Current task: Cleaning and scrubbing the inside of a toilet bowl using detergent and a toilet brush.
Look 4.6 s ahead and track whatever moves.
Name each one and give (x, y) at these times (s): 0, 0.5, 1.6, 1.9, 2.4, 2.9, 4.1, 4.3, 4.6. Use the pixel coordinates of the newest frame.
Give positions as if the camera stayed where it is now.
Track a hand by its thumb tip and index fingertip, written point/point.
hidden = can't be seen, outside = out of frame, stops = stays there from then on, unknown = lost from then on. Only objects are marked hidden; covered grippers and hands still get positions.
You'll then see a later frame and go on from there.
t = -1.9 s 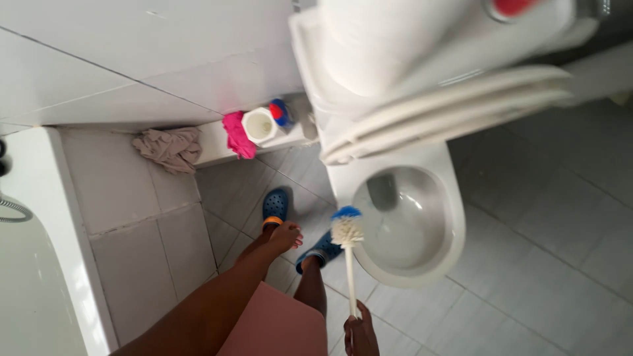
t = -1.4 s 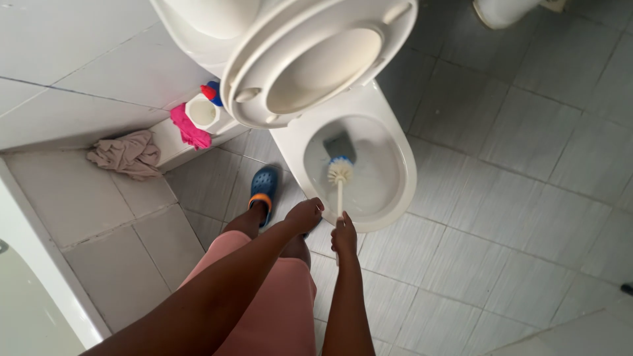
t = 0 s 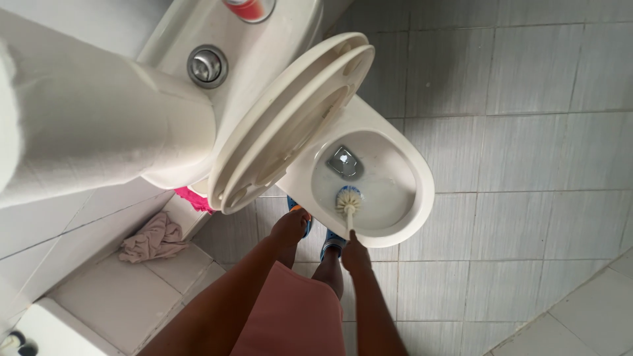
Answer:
white toilet brush with blue tip: (350, 215) (367, 216) (324, 190) (366, 202) (390, 193) (382, 183) (361, 177) (387, 198) (374, 174)
left hand: (304, 219)/(306, 218) (305, 214)/(308, 214) (310, 217)/(310, 210) (321, 222)/(326, 217) (328, 214)/(334, 208) (330, 215)/(335, 209) (325, 211)/(330, 205) (322, 209)/(327, 203) (319, 211)/(324, 205)
right hand: (352, 245)/(359, 229) (355, 245)/(364, 236) (333, 214)/(334, 205) (356, 230)/(365, 219) (390, 226)/(391, 214) (387, 212)/(386, 202) (368, 200)/(367, 193) (381, 227)/(383, 219) (373, 207)/(376, 198)

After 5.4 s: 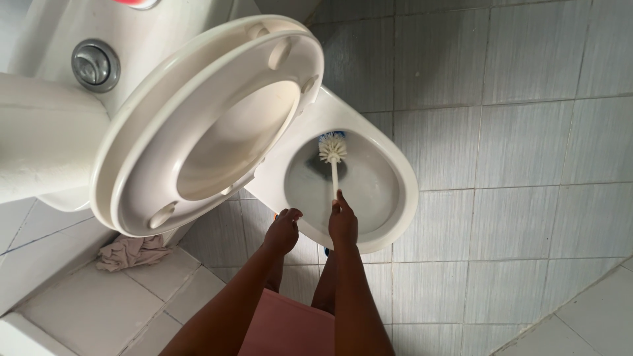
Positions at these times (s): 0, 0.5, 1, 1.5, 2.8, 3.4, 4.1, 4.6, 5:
white toilet brush with blue tip: (334, 172) (308, 195) (330, 186) (327, 183) (329, 180) stops
left hand: (294, 221)/(299, 214) (292, 223)/(297, 215) (290, 196)/(291, 185) (299, 185)/(295, 163) (296, 175)/(292, 153) (296, 173)/(293, 151) stops
right hand: (339, 202)/(341, 193) (318, 229)/(320, 218) (334, 205)/(337, 194) (329, 194)/(330, 194) (327, 193)/(330, 196) (319, 195)/(327, 182) (324, 189)/(329, 178) (329, 207)/(337, 180) (332, 188)/(329, 183)

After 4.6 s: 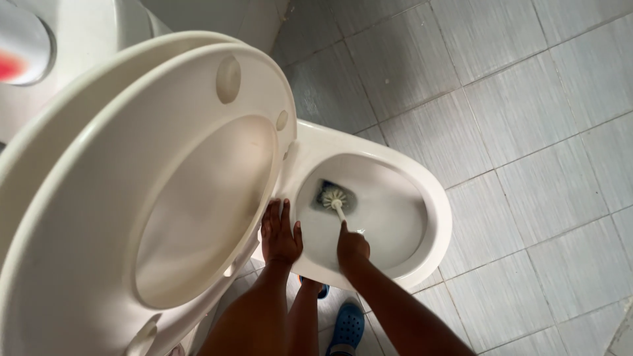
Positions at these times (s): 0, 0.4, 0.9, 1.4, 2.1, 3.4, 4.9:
white toilet brush with blue tip: (339, 212) (337, 215) (334, 210) (341, 214) (367, 238) (402, 243) (344, 209)
right hand: (349, 253)/(346, 219) (344, 228)/(339, 224) (336, 224)/(336, 213) (353, 243)/(347, 220) (394, 256)/(396, 267) (413, 279)/(406, 268) (360, 228)/(361, 226)

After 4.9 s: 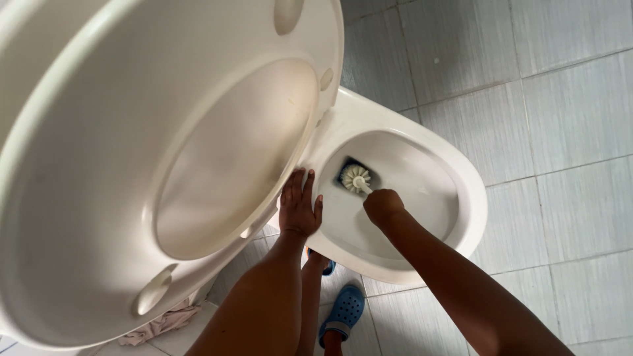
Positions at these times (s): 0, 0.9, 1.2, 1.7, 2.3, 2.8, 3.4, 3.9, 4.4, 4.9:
white toilet brush with blue tip: (365, 188) (358, 186) (362, 195) (357, 199) (353, 193) (347, 212) (365, 229) (374, 238) (350, 229) (344, 198)
right hand: (379, 210)/(380, 208) (372, 211)/(369, 192) (370, 212)/(377, 209) (353, 225)/(363, 210) (349, 221)/(360, 205) (349, 254)/(359, 239) (372, 276)/(382, 256) (396, 289)/(404, 271) (377, 282)/(386, 263) (348, 249)/(360, 229)

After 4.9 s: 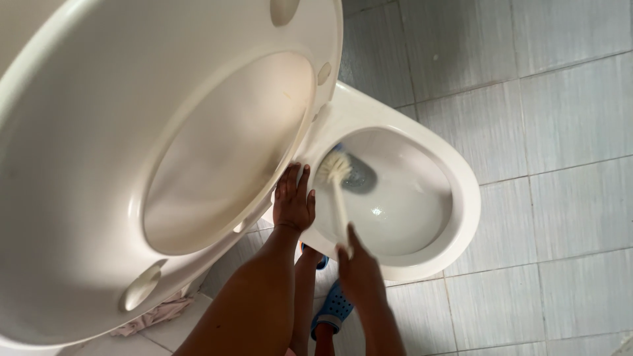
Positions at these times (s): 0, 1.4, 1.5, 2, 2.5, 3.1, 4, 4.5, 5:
white toilet brush with blue tip: (338, 195) (385, 202) (398, 219) (387, 219) (398, 214) (355, 179) (341, 225) (336, 215) (338, 209)
left hand: (312, 192)/(307, 167) (306, 191)/(300, 164) (306, 190)/(300, 164) (308, 190)/(302, 164) (307, 189)/(301, 164) (310, 191)/(303, 165) (307, 187)/(302, 162) (362, 278)/(359, 265) (378, 246)/(364, 241)
right hand: (340, 246)/(354, 226) (367, 249)/(379, 237) (376, 265)/(390, 255) (369, 266)/(384, 255) (371, 257)/(387, 249) (342, 237)/(355, 217) (367, 286)/(366, 252) (365, 288)/(365, 262) (426, 234)/(394, 245)

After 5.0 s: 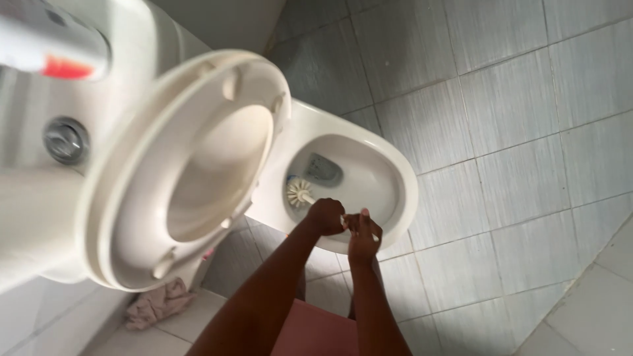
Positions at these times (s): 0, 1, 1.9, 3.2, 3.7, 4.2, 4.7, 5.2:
white toilet brush with blue tip: (311, 201) (324, 211) (323, 210) (311, 186) (343, 172) (334, 169) (357, 210) (356, 214)
left hand: (345, 226)/(335, 223) (362, 238)/(352, 233) (363, 226)/(350, 229) (347, 212)/(339, 212) (340, 217)/(345, 211) (345, 192)/(343, 196) (333, 246)/(333, 233) (335, 255)/(330, 246)
right hand: (367, 211)/(348, 221) (392, 220)/(386, 231) (374, 207)/(360, 220) (351, 223)/(345, 215) (333, 236)/(335, 231) (332, 225)/(332, 220) (329, 248)/(327, 244) (340, 235)/(336, 243)

